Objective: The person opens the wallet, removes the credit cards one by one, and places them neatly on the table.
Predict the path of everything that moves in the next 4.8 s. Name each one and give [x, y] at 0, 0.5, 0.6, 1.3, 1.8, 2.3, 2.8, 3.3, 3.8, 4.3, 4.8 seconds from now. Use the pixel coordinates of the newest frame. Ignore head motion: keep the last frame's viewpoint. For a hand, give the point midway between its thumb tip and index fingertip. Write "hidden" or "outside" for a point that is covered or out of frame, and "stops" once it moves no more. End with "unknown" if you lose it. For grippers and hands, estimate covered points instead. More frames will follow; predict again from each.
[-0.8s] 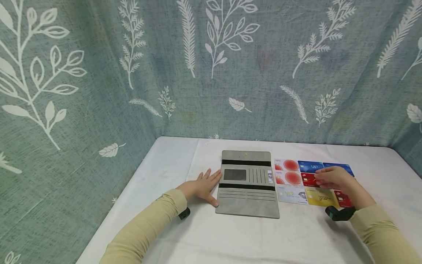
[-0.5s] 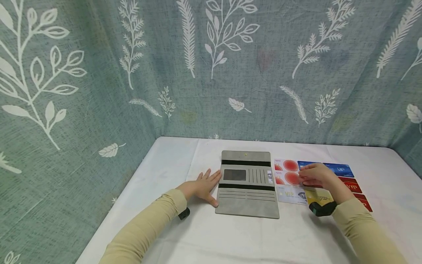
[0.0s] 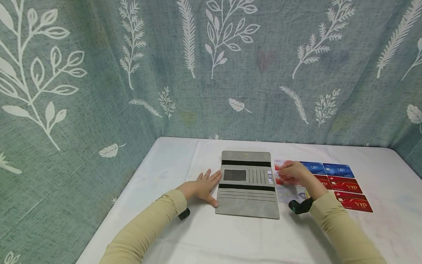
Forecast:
silver-white VIP card with diamond picture: [270, 177] [270, 177] [270, 177] [270, 178] [270, 176] [270, 174] [270, 174] [271, 175] [273, 176] [276, 175] [281, 176]
right hand: [270, 171] [262, 174] [262, 174] [262, 172] [263, 173] [263, 173] [262, 175] [262, 175] [268, 176] [274, 174] [282, 174]

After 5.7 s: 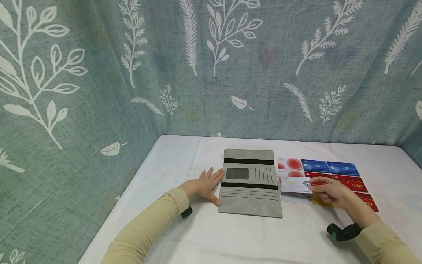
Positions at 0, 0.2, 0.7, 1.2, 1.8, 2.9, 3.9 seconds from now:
silver-white VIP card with diamond picture: [296, 185] [299, 190] [302, 200] [302, 209] [301, 213] [299, 213] hidden
right hand: [298, 184] [301, 189] [304, 199] [306, 208] [306, 212] [298, 217] unknown

